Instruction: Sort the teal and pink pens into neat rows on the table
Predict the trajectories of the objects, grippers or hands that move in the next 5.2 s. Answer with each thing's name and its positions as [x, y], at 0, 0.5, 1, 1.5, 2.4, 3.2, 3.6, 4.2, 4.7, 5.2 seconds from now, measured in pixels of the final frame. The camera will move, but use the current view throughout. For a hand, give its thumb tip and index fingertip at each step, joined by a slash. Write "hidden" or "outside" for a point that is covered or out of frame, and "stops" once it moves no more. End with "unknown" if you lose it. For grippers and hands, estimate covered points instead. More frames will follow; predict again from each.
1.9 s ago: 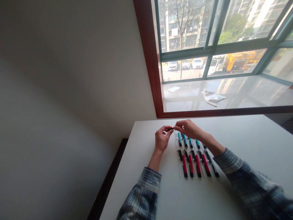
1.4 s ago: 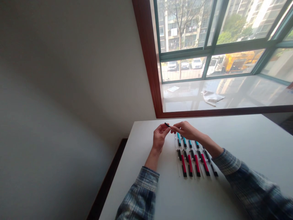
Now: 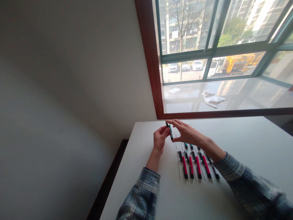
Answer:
black pen grip: [167, 125] [165, 123] [170, 128] [172, 129] [163, 123] [171, 129] [169, 127] [166, 124] [172, 130] [172, 129]
thin white ink refill: [176, 145] [176, 145] [176, 145] [176, 145] [173, 141] [176, 119] [170, 122] [167, 119] [175, 126] [175, 125]
left hand: [170, 128]/[169, 126] [168, 128]/[167, 125] [172, 132]/[171, 129] [175, 133]/[174, 129] [166, 127]/[164, 125] [174, 132]/[172, 129] [172, 130]/[171, 127] [170, 128]/[168, 126] [172, 133]/[172, 131] [173, 133]/[172, 131]
right hand: [173, 139]/[166, 121] [178, 139]/[177, 139] [176, 126]/[174, 126] [174, 130]/[172, 128] [179, 141]/[179, 142] [174, 122]/[173, 122] [175, 127]/[173, 127] [176, 131]/[175, 132] [178, 121]/[178, 119] [176, 122]/[176, 120]

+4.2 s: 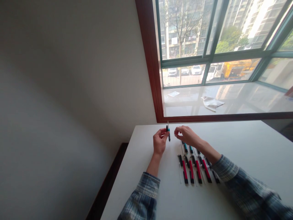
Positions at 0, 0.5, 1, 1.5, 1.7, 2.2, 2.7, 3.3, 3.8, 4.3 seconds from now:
black pen grip: [167, 128] [172, 134] [172, 133] [174, 130] [179, 121] [179, 127] [178, 130] [175, 134] stops
thin white ink refill: [168, 123] [175, 129] [175, 129] [173, 129] [172, 129] [172, 131] [172, 132] hidden hidden hidden
left hand: [171, 132]/[169, 130] [173, 137]/[172, 135] [173, 136]/[173, 135] [174, 136]/[173, 133] [171, 136]/[170, 134] [167, 136]/[168, 134] [169, 136]/[170, 134] [172, 136]/[173, 135] stops
right hand: [176, 134]/[175, 135] [179, 126]/[178, 123] [177, 126]/[176, 124] [173, 131]/[173, 130] [181, 122]/[177, 118] [179, 130]/[178, 127] [177, 131]/[176, 130] [175, 132]/[178, 135] [176, 135]/[177, 133] [176, 137]/[177, 134]

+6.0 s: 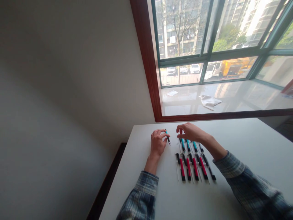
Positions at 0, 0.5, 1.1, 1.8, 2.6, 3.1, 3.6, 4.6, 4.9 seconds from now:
teal pen barrel: [168, 136] [172, 138] [176, 137] stops
black pen grip: [180, 140] [180, 140] [180, 132] [169, 132] [169, 133] [170, 133] [171, 133] [168, 132] [165, 132]
left hand: [166, 138]/[171, 137] [165, 140]/[173, 139] [168, 134]/[171, 133] [171, 134]/[169, 132] [172, 135]/[171, 133] [172, 135]/[172, 133] [174, 136]/[173, 133] [170, 133]/[167, 129] [165, 131]/[163, 128]
right hand: [177, 137]/[177, 134] [181, 143]/[178, 130] [179, 138]/[176, 129] [178, 133]/[178, 130] [174, 130]/[173, 129] [173, 131]/[173, 132] [173, 132]/[174, 132] [171, 135]/[173, 138] [175, 139]/[173, 133]

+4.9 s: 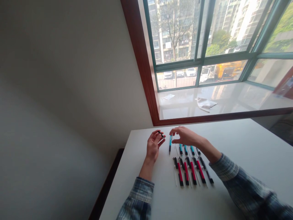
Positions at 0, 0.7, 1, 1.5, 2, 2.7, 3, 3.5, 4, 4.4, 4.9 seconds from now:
teal pen barrel: [180, 149] [180, 149] [180, 146] [179, 146] [179, 145] [167, 139] [166, 139] [164, 137] [163, 137] [163, 143] [163, 144]
thin white ink refill: [177, 150] [177, 150] [177, 150] [177, 150] [177, 150] [177, 150] [177, 150] [177, 150] [174, 143] [172, 150] [174, 151]
right hand: [172, 143]/[170, 137] [183, 157]/[175, 140] [181, 151]/[173, 137] [181, 157]/[173, 140] [181, 153]/[174, 139] [170, 145]/[158, 132] [169, 145]/[161, 129] [178, 145]/[179, 143] [177, 148]/[178, 145] [180, 150]/[180, 147] [179, 149]/[180, 148]

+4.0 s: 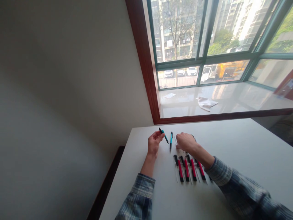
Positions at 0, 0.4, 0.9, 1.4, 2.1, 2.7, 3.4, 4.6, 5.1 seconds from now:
teal pen barrel: [165, 136] [166, 140] [165, 140] [165, 141] [172, 142] [170, 141] [171, 140] [176, 148] [171, 139]
black pen grip: [160, 130] [161, 132] [161, 134] [161, 133] [171, 137] [168, 135] [170, 136] [178, 140] [170, 136]
thin white ink refill: [176, 142] [174, 147] [175, 147] [176, 147] [186, 132] [176, 145] [192, 138] [193, 133] [174, 136]
left hand: [165, 134]/[163, 132] [167, 137]/[165, 134] [167, 138]/[165, 135] [167, 138]/[165, 135] [175, 141]/[173, 137] [172, 139]/[170, 136] [173, 140]/[172, 137] [181, 145]/[180, 142] [174, 139]/[172, 136]
right hand: [177, 147]/[179, 144] [180, 148]/[181, 146] [180, 147]/[181, 147] [180, 145]/[181, 146] [180, 132]/[179, 131] [177, 142]/[178, 142] [177, 133]/[175, 133] [188, 127]/[179, 129] [179, 132]/[177, 133]

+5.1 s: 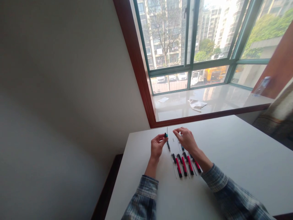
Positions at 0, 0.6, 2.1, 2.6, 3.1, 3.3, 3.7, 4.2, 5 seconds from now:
teal pen barrel: [167, 137] [162, 138] [170, 140] [168, 138] [169, 139] [172, 141] [170, 140] [163, 139] [167, 140]
black pen grip: [165, 135] [161, 134] [171, 139] [167, 135] [168, 136] [173, 139] [183, 127] [180, 131] [176, 137]
thin white ink refill: [167, 130] [162, 129] [176, 136] [169, 131] [170, 131] [172, 132] [175, 134] [172, 136] hidden
left hand: [169, 138]/[167, 135] [164, 136]/[162, 134] [172, 141]/[173, 139] [170, 138]/[169, 136] [171, 138]/[170, 136] [175, 141]/[174, 139] [171, 141]/[171, 138] [165, 140]/[167, 138] [169, 141]/[172, 139]
right hand: [173, 131]/[172, 132] [173, 138]/[173, 140] [175, 139]/[174, 133] [175, 139]/[174, 133] [174, 139]/[174, 132] [174, 142]/[174, 137] [185, 128]/[182, 125] [181, 132]/[180, 131] [177, 138]/[175, 137]

